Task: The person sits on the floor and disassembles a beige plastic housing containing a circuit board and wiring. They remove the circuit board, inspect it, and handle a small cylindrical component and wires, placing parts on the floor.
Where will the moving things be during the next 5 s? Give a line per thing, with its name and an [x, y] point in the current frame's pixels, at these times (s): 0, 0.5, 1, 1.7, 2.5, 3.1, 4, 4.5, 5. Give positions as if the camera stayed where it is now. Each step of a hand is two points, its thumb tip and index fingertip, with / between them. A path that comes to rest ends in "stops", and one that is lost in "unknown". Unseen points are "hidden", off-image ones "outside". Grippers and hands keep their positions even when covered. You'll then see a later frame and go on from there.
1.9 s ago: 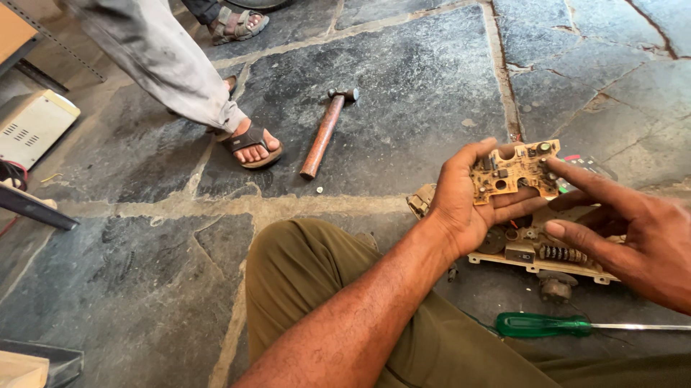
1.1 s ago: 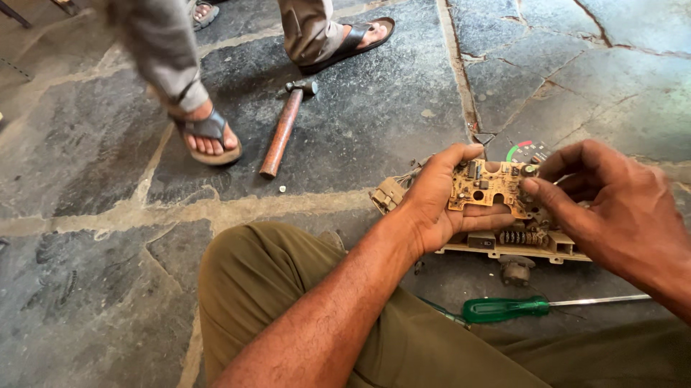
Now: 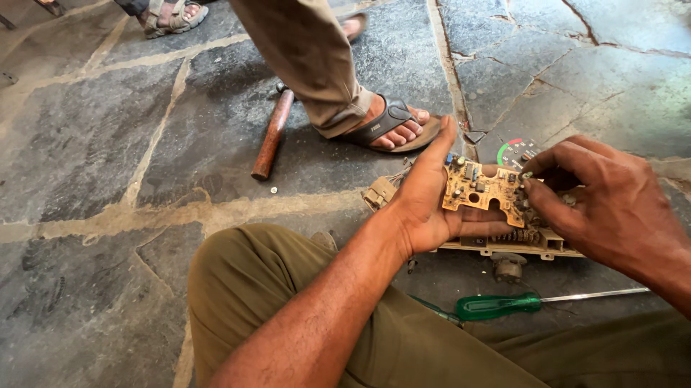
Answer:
green and tan circuit board: [486, 189] [458, 166] [432, 144] [480, 189] [478, 193] [484, 198] [477, 203] [484, 195] [508, 212]
left hand: [447, 118]/[512, 171] [467, 147]/[489, 168] [376, 109]/[415, 128] [443, 123]/[499, 172] [472, 152]/[515, 178] [480, 159]/[520, 188] [475, 167]/[506, 188] [447, 144]/[486, 172] [473, 156]/[464, 168]
right hand: [526, 188]/[536, 176] [531, 204]/[528, 182] [548, 163]/[556, 146] [514, 186]/[515, 171] [497, 202]/[506, 177] [501, 201]/[510, 188] [493, 204]/[504, 191] [506, 248]/[508, 169] [546, 245]/[526, 177]

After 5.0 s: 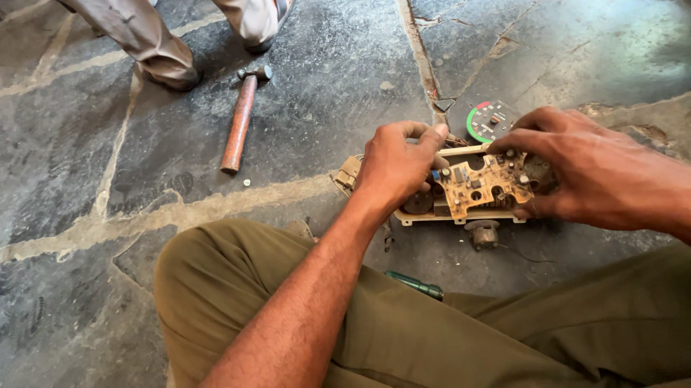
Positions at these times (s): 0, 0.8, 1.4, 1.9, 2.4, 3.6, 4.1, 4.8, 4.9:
green and tan circuit board: [486, 182] [496, 168] [491, 161] [488, 158] [476, 145] [483, 137] [431, 126] stops
left hand: [445, 128]/[439, 142] [451, 154]/[450, 141] [455, 150]/[449, 127] [448, 141]/[444, 125] [440, 117]/[441, 109] [466, 119]/[463, 99] [350, 76]/[465, 89] [337, 79]/[455, 92] [337, 79]/[455, 92]
right hand: [526, 212]/[501, 144] [524, 204]/[514, 133] [521, 199]/[519, 127] [511, 197]/[509, 125] [502, 198]/[510, 123] [476, 189]/[486, 78] [479, 161]/[509, 57] [478, 165]/[498, 64] [476, 169]/[496, 66]

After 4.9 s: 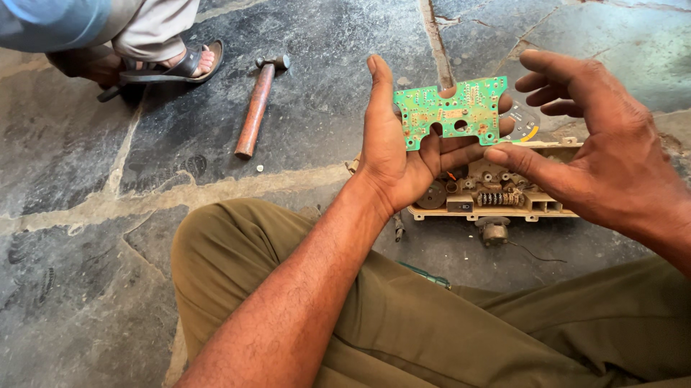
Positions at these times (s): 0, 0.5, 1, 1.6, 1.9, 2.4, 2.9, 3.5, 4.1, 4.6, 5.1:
green and tan circuit board: [451, 112] [456, 111] [456, 109] [451, 113] [461, 115] [467, 126] [480, 113] [488, 95] [487, 89] [488, 86] [486, 94]
left hand: [364, 59]/[480, 82] [383, 65]/[472, 87] [388, 55]/[490, 68] [408, 61]/[484, 71] [416, 60]/[496, 82] [439, 70]/[488, 94] [450, 88]/[472, 85] [463, 79]/[457, 69] [466, 97]/[448, 51] [463, 106]/[444, 39] [486, 96]/[440, 62]
right hand: [498, 159]/[530, 55] [498, 154]/[520, 73] [501, 152]/[518, 74] [490, 163]/[504, 93] [467, 190]/[458, 143] [467, 188]/[485, 149] [501, 136]/[513, 125] [530, 107]/[532, 108] [533, 108]/[531, 110] [530, 114]/[529, 112] [520, 119]/[522, 118]

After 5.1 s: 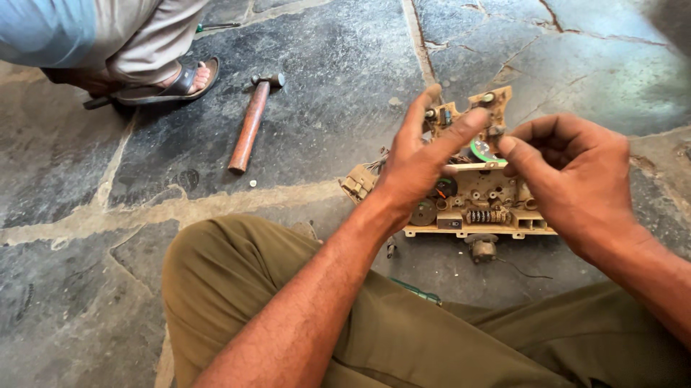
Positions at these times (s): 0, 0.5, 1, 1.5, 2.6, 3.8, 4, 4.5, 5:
green and tan circuit board: [475, 119] [425, 140] [385, 123] [373, 121] [375, 117] [361, 123] [402, 150] [450, 236] [436, 246]
beige plastic instrument housing: [494, 200] [494, 200] [486, 205] [478, 201] [556, 121] [552, 197] stops
small cylindrical component with wire: [483, 248] [483, 248] [483, 248] [483, 248] [483, 248] [483, 248] [487, 259] [495, 184] [480, 165]
left hand: [475, 122]/[432, 88] [434, 94]/[427, 99] [347, 84]/[413, 77] [330, 88]/[400, 76] [335, 87]/[402, 79] [316, 86]/[375, 80] [382, 88]/[427, 119] [464, 198]/[451, 213] [451, 198]/[422, 184]
right hand: [507, 143]/[509, 141] [492, 178]/[495, 156] [531, 249]/[500, 147] [526, 240]/[502, 149] [580, 179]/[632, 101] [498, 261]/[497, 219] [492, 276]/[477, 237] [498, 199]/[504, 168] [499, 165]/[497, 149]

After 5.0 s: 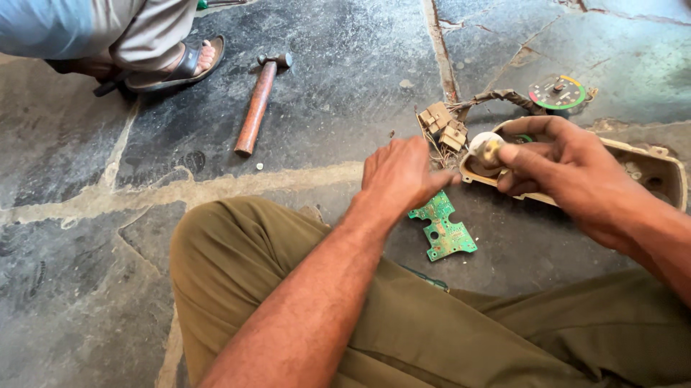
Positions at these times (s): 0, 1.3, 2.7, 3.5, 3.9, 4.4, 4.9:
small cylindrical component with wire: [488, 151] [489, 122] [502, 128] [497, 146] [500, 139] [503, 142] [504, 151]
left hand: [455, 185]/[426, 171] [497, 143]/[486, 110] [503, 152]/[499, 109] [503, 161]/[493, 126] [492, 156]/[499, 119] [505, 163]/[505, 124] [499, 170]/[506, 130]
right hand: [507, 152]/[505, 135] [527, 140]/[520, 129] [539, 135]/[520, 145] [533, 144]/[529, 150] [535, 139]/[526, 145] [531, 136]/[532, 138] [531, 141]/[529, 147]

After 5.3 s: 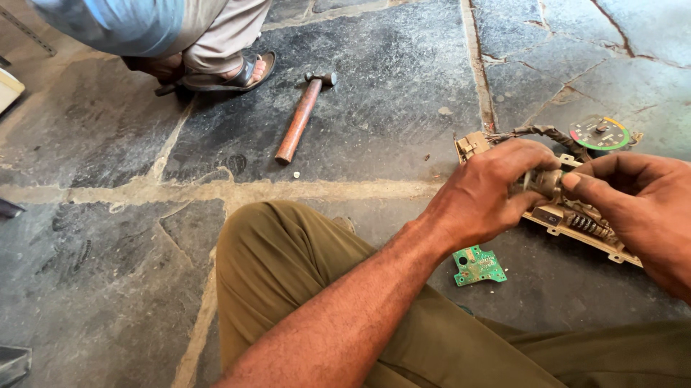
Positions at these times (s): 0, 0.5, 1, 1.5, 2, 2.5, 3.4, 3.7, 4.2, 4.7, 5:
small cylindrical component with wire: [544, 182] [500, 137] [527, 159] [531, 168] [531, 170] [530, 168] [529, 168] [528, 167] [527, 168] [529, 168] [531, 172]
left hand: [539, 198]/[551, 163] [513, 154]/[514, 116] [530, 179]/[535, 145] [531, 187]/[542, 151] [532, 187]/[543, 152] [530, 184]/[542, 149] [529, 182]/[542, 149] [527, 183]/[539, 147] [525, 184]/[538, 150] [523, 183]/[538, 148] [524, 185]/[546, 154]
right hand: [573, 179]/[569, 180] [563, 173]/[557, 169] [553, 173]/[562, 160] [552, 180]/[562, 171] [571, 175]/[580, 167] [553, 175]/[565, 170] [552, 185]/[565, 174] [547, 184]/[559, 171] [547, 182]/[556, 163] [560, 172]/[563, 160] [562, 178]/[567, 171]

